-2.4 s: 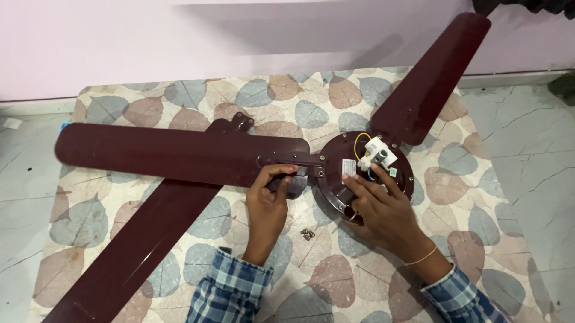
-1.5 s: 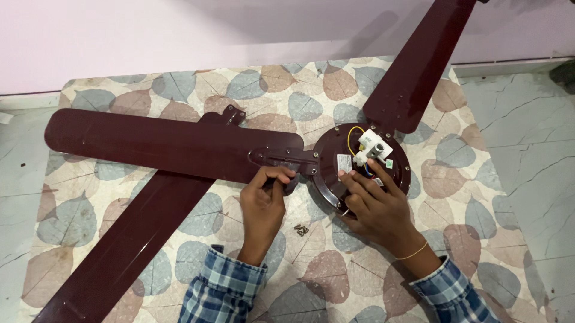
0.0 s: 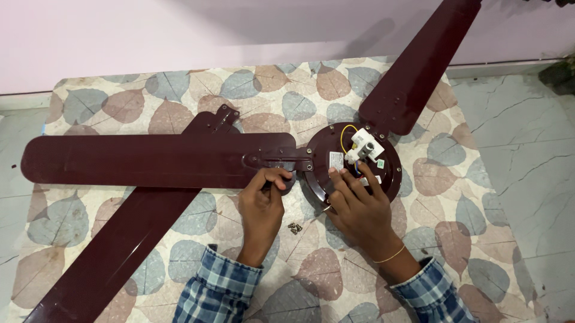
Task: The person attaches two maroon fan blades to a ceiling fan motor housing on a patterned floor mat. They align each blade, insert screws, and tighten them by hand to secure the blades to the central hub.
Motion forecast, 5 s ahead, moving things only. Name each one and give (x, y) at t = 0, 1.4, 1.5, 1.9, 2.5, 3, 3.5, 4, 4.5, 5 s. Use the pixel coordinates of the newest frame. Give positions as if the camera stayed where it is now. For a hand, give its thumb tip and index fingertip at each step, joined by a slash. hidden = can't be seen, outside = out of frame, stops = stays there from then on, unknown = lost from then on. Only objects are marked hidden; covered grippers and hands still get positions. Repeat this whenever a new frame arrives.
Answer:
maroon fan blade: (164, 161) (171, 156) stops
small metal screw: (296, 227) (296, 227) (296, 227) (296, 229) (300, 195) (304, 166) (304, 163) hidden hidden hidden
right hand: (322, 202)/(338, 199) (317, 229)/(321, 224) (315, 223)/(317, 219) (305, 230)/(297, 215) (297, 235)/(294, 226) (315, 169)/(306, 163) (313, 169)/(306, 163) (312, 169)/(312, 162) (309, 169)/(309, 164) (319, 174)/(310, 161)

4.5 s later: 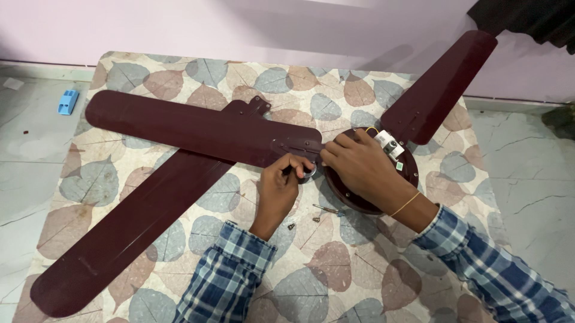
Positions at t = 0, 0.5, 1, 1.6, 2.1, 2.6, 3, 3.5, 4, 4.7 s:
left hand: (298, 171)/(300, 178) (297, 174)/(300, 177) (298, 169)/(301, 176) (296, 170)/(301, 174) (298, 170)/(302, 176) (297, 170)/(301, 177) (298, 169)/(303, 176) (298, 173)/(303, 178) (299, 171)/(305, 177) (298, 164)/(301, 154)
right hand: (331, 163)/(332, 158) (340, 169)/(334, 155) (343, 167)/(332, 157) (334, 164)/(335, 159) (344, 164)/(330, 155) (343, 162)/(336, 154) (332, 163)/(333, 157) (337, 169)/(338, 156) (344, 167)/(338, 157) (350, 225)/(347, 212)

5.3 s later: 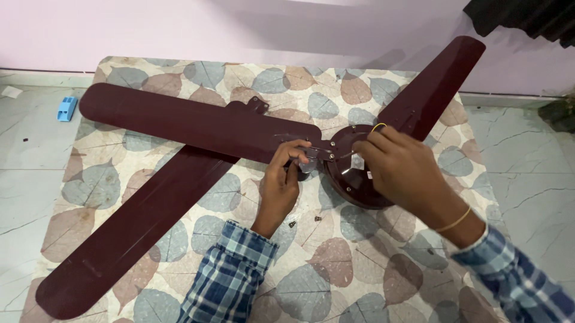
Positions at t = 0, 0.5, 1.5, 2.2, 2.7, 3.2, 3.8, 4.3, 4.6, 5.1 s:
small screwdriver: (353, 153) (345, 147) (333, 153) (332, 149) (332, 149) (333, 149) hidden hidden hidden hidden
left hand: (298, 162)/(306, 161) (297, 163)/(306, 162) (296, 163)/(305, 168) (298, 168)/(307, 171) stops
right hand: (370, 154)/(359, 148) (360, 148)/(348, 142) (351, 165)/(342, 151) (341, 154)/(333, 141) (336, 154)/(338, 146) (353, 155)/(340, 128) (353, 153)/(328, 143) (340, 158)/(342, 139) (342, 152)/(332, 140) (343, 156)/(338, 137)

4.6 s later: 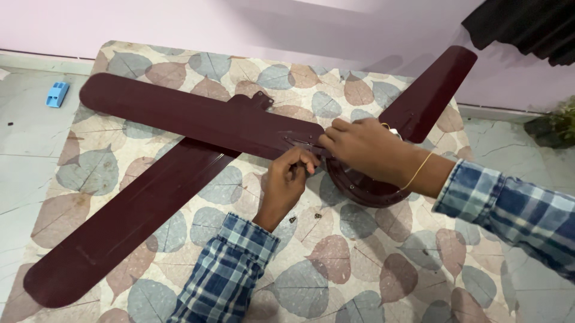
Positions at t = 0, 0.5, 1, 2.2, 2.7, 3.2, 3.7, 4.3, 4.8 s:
maroon fan blade: (204, 119) (203, 120) (202, 118) (202, 120) (203, 118) (200, 116) (200, 111) (205, 102) (200, 96)
left hand: (304, 168)/(310, 171) (303, 167)/(308, 171) (304, 166)/(309, 171) (303, 168)/(309, 172) (299, 169)/(308, 172) (301, 163)/(300, 151) (301, 158)/(270, 151) (285, 156)/(282, 158) (288, 166)/(289, 169)
right hand: (343, 152)/(335, 140) (344, 156)/(340, 138) (341, 152)/(342, 139) (352, 153)/(340, 140) (347, 152)/(344, 147) (352, 154)/(349, 142) (351, 155)/(340, 139) (347, 149)/(340, 142) (346, 148)/(353, 146)

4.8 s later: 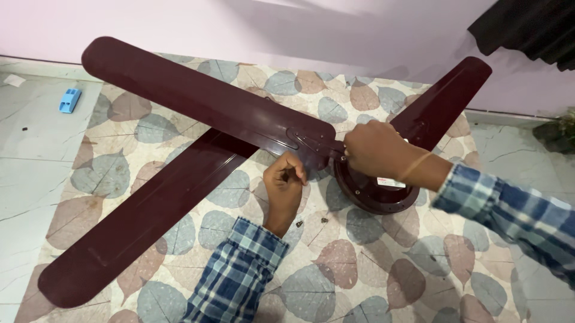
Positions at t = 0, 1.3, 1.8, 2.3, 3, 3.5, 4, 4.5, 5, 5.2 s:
maroon fan blade: (213, 102) (218, 105) (215, 104) (214, 104) (216, 108) (212, 105) (215, 111) (221, 113) (231, 120) (233, 113)
small screwdriver: hidden hidden hidden hidden hidden hidden hidden (328, 179) (325, 196) (324, 192)
right hand: (356, 154)/(363, 152) (362, 159)/(359, 148) (353, 149)/(362, 153) (355, 156)/(360, 151) (353, 159)/(353, 150) (358, 157)/(357, 158) (347, 156)/(357, 158) (323, 177)/(333, 181) (318, 195)/(323, 186) (323, 196)/(322, 187)

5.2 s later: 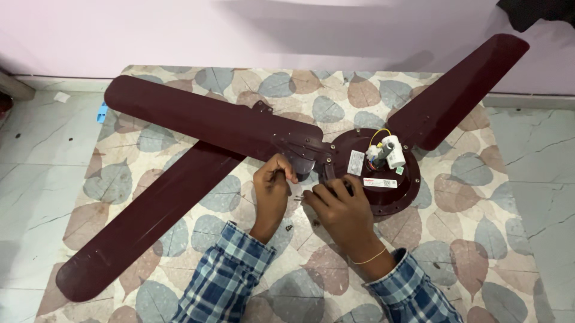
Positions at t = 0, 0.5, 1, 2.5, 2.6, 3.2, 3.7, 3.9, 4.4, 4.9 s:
maroon fan blade: (216, 122) (216, 121) (219, 117) (293, 60) (300, 57) (359, 50) (400, 68) (412, 71) stops
maroon fan motor housing with attached blade: (372, 171) (372, 171) (369, 169) (354, 164) (356, 162) (350, 157) stops
left hand: (281, 173)/(289, 177) (280, 171)/(290, 176) (280, 171)/(290, 176) (281, 166)/(291, 172) (282, 164)/(292, 171) (294, 162)/(311, 150) (290, 165)/(310, 147) (291, 166)/(309, 145) (293, 166)/(309, 147) (245, 157)/(195, 129)
right hand: (308, 203)/(307, 193) (314, 198)/(313, 192) (361, 174)/(388, 139) (351, 203)/(384, 173) (348, 206)/(383, 174) (333, 235)/(344, 197) (319, 239)/(326, 209) (320, 236)/(327, 208) (319, 238)/(324, 209) (324, 239)/(329, 211)

